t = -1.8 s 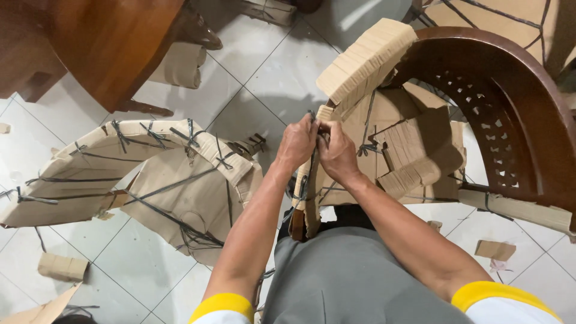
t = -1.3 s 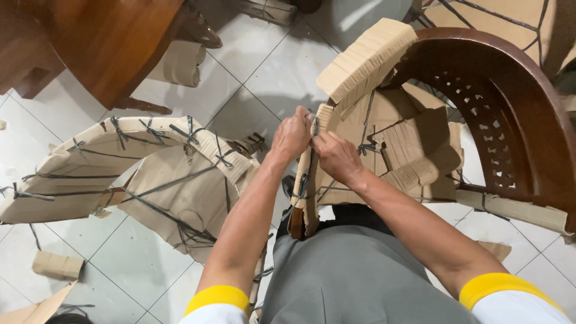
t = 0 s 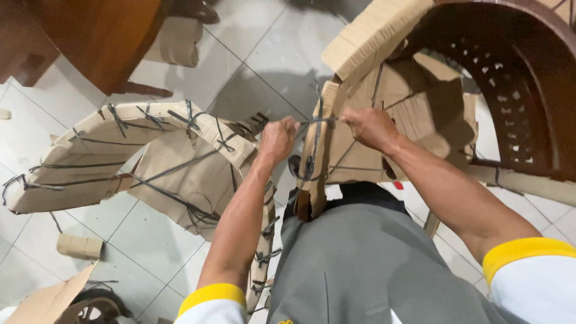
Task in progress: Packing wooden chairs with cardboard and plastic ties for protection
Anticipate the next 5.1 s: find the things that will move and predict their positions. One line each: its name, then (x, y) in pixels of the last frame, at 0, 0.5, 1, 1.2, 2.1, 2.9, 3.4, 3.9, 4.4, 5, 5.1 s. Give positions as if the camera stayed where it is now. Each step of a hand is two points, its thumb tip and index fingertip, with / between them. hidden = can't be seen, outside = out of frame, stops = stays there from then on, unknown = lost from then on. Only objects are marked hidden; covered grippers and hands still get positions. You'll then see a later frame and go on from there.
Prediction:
black plastic tie: (320, 120) (324, 120) (338, 116) (327, 108) (318, 104) (319, 107) (317, 107) (317, 107) (326, 114) (338, 115) (338, 115)
left hand: (299, 127)/(295, 133) (302, 106)/(306, 119) (330, 120)/(330, 115) (324, 123)/(334, 120) (327, 108)/(321, 100) (319, 122)/(315, 96) (315, 118)/(315, 117) (318, 122)/(315, 125) (321, 130)/(290, 119) (358, 103)/(313, 79) (355, 96)/(317, 64)
right hand: (345, 119)/(350, 123) (352, 91)/(348, 105) (361, 108)/(353, 117) (332, 104)/(339, 119) (330, 115)/(327, 110) (324, 121)/(321, 114) (323, 119)/(323, 121) (323, 118)/(324, 117) (348, 119)/(349, 114) (382, 163)/(383, 158) (387, 165)/(389, 160)

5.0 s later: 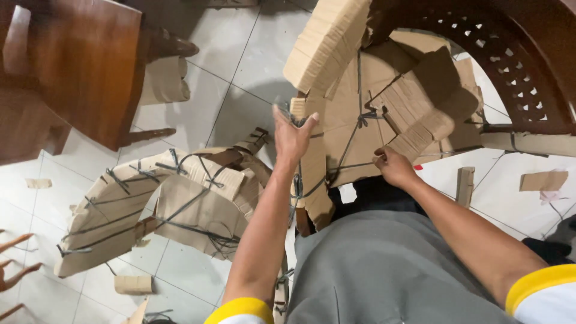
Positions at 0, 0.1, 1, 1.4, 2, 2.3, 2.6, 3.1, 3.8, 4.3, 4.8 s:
folded corrugated cardboard sheet: (326, 45) (326, 45) (332, 47) (328, 61) (325, 66) (325, 63) (329, 31) stops
left hand: (323, 116)/(277, 101) (319, 109)/(274, 88) (321, 79)/(306, 72) (322, 81)/(306, 69) (322, 77)/(305, 74) (325, 75)/(304, 78) (337, 68)/(295, 40) (389, 251)/(378, 239) (394, 306)/(388, 294) (415, 321)/(417, 311) (409, 284)/(409, 276)
right hand: (375, 159)/(377, 152) (381, 160)/(384, 153) (362, 25)/(342, 54) (349, 45)/(329, 54) (341, 49)/(329, 63) (348, 62)/(341, 76) (403, 101)/(400, 104) (430, 179)/(430, 181) (403, 177)/(384, 187) (409, 211)/(400, 199) (402, 254)/(386, 237)

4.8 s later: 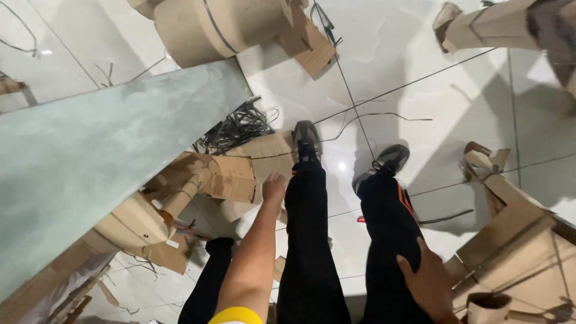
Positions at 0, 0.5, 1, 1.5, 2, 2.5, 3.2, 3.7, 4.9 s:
black plastic tie: hidden hidden (377, 127) outside outside outside outside outside outside
left hand: (281, 175)/(282, 172) (270, 131)/(265, 125) (398, 179)/(401, 166) outside outside outside outside outside outside
right hand: (400, 256)/(420, 238) (433, 269)/(436, 262) (408, 248)/(422, 235) outside outside outside outside outside outside

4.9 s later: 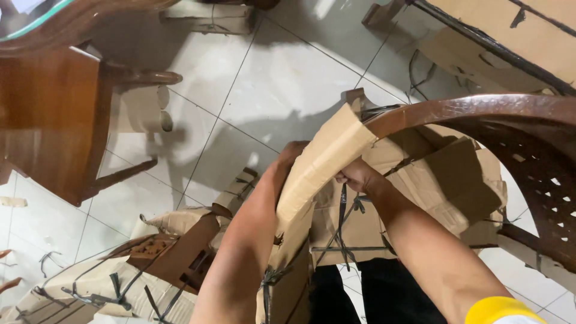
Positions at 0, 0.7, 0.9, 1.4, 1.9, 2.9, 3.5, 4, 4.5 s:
black plastic tie: (343, 198) (276, 140) (265, 139) (296, 172) (304, 203) (303, 179) (300, 189) (332, 188) (314, 191)
folded corrugated cardboard sheet: (324, 160) (326, 166) (326, 166) (332, 168) (334, 189) (335, 183) (330, 202) (328, 211) (328, 211)
left hand: (319, 139)/(310, 148) (264, 130)/(275, 133) (272, 146)/(283, 155) (309, 187)/(304, 198) (320, 191)/(315, 192) (307, 173)/(302, 186) (306, 186)/(303, 194) (313, 181)/(309, 189) (311, 188)/(306, 188)
right hand: (333, 157)/(332, 155) (361, 197)/(351, 199) (331, 195)/(328, 203) (318, 196)/(318, 197) (292, 222)/(303, 199) (310, 229)/(319, 177) (318, 206)/(324, 189) (389, 204)/(377, 188) (309, 202)/(320, 180)

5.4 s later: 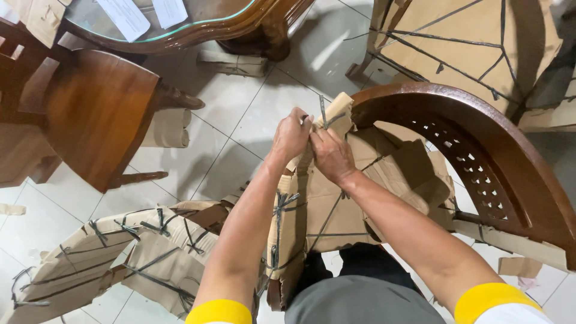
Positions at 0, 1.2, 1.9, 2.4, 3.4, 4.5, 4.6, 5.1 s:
black plastic tie: (320, 121) (316, 133) (320, 137) (325, 139) (311, 125) (304, 121) (305, 122) (305, 127)
left hand: (312, 119)/(307, 122) (315, 146)/(311, 153) (302, 119)/(305, 135) (305, 119)/(311, 132) (317, 137)/(312, 141) (306, 125)/(300, 116) (304, 128)/(298, 116) (306, 140)/(304, 112)
right hand: (314, 144)/(310, 140) (318, 141)/(315, 143) (354, 117)/(348, 136) (375, 124)/(367, 141) (319, 126)/(311, 124) (310, 135)/(311, 126) (309, 132)/(309, 127) (314, 136)/(311, 134)

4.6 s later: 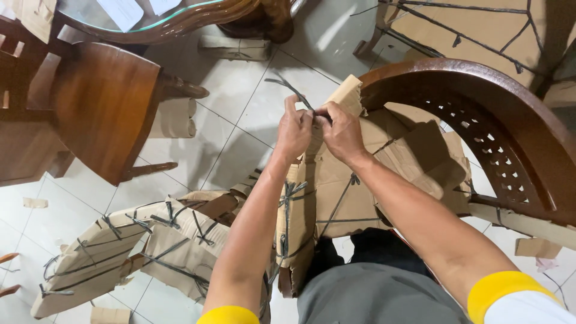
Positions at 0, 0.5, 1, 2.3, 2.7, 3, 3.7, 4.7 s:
black plastic tie: (311, 108) (311, 114) (316, 119) (320, 120) (322, 125) (322, 125) (322, 125) hidden
left hand: (310, 114)/(303, 101) (313, 127)/(309, 97) (310, 123)/(306, 99) (297, 131)/(297, 125) (300, 197)/(285, 185) (295, 196)/(280, 187) outside/(346, 316) outside
right hand: (315, 119)/(315, 113) (320, 122)/(318, 120) (321, 126)/(321, 125) (344, 126)/(349, 130) (432, 198)/(430, 192) (456, 245)/(456, 241) (442, 295)/(441, 282) (487, 244)/(479, 238)

